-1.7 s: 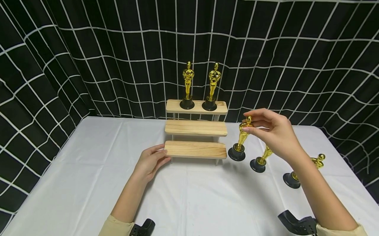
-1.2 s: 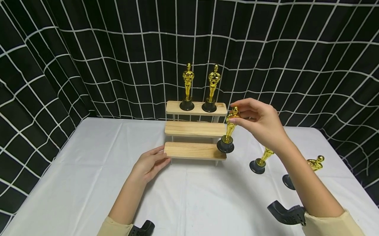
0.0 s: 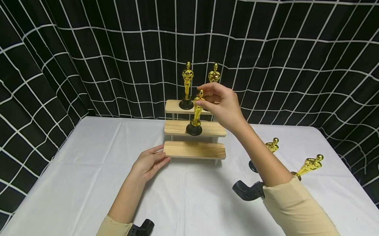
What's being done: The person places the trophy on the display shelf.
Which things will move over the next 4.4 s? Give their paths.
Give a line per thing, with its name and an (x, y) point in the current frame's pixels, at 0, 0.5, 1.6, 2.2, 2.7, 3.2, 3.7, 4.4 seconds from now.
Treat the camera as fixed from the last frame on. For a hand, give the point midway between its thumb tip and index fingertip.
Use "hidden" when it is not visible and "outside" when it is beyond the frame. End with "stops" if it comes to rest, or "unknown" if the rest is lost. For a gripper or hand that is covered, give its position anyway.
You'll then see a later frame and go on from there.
gold trophy with black base: (197, 114) (189, 112) (183, 112) stops
right hand: (205, 98) (197, 97) (189, 97) (198, 103) (206, 108) (220, 113) (236, 119) (251, 126)

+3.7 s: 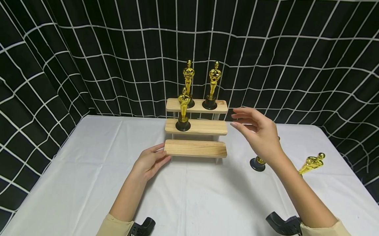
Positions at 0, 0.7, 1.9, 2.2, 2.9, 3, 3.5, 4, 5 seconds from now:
gold trophy with black base: (264, 157) (264, 157) (264, 157) (264, 157) (265, 154) (265, 154) (265, 154) (264, 151) (260, 143)
right hand: (237, 118) (252, 125) (273, 130) (273, 134) (273, 140) (273, 140) (273, 139) (273, 137) (269, 128)

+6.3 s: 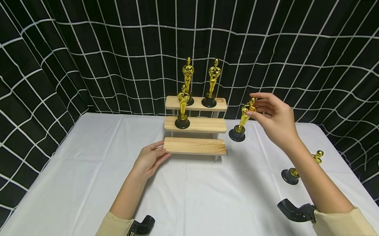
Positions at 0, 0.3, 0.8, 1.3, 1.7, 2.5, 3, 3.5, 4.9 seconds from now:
gold trophy with black base: (243, 121) (239, 115) (229, 110) (222, 107) (215, 107) (212, 108) stops
right hand: (251, 106) (247, 101) (237, 95) (230, 92) (224, 92) (220, 94) (222, 95) (231, 100) (262, 123)

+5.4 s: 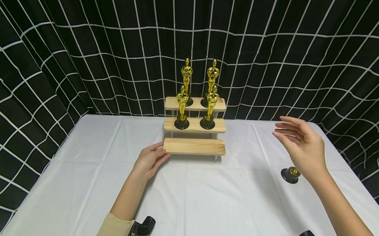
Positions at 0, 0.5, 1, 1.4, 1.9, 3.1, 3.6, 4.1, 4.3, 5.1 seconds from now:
gold trophy with black base: (299, 168) (299, 168) (299, 168) (299, 168) (299, 168) (299, 166) (290, 160) (277, 151) (272, 147) (255, 142)
right hand: (277, 126) (292, 130) (307, 131) (312, 134) (309, 144) (306, 149) (296, 145) (286, 137) (280, 133) (264, 128)

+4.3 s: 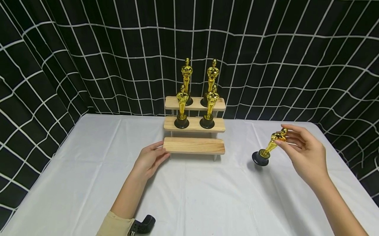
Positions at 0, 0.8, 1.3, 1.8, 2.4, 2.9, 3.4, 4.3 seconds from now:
gold trophy with black base: (271, 146) (254, 141) (245, 139) (232, 135) (214, 133) (201, 132) (188, 131) (182, 131)
right hand: (279, 133) (263, 127) (253, 124) (241, 121) (224, 119) (210, 117) (198, 116) (190, 117)

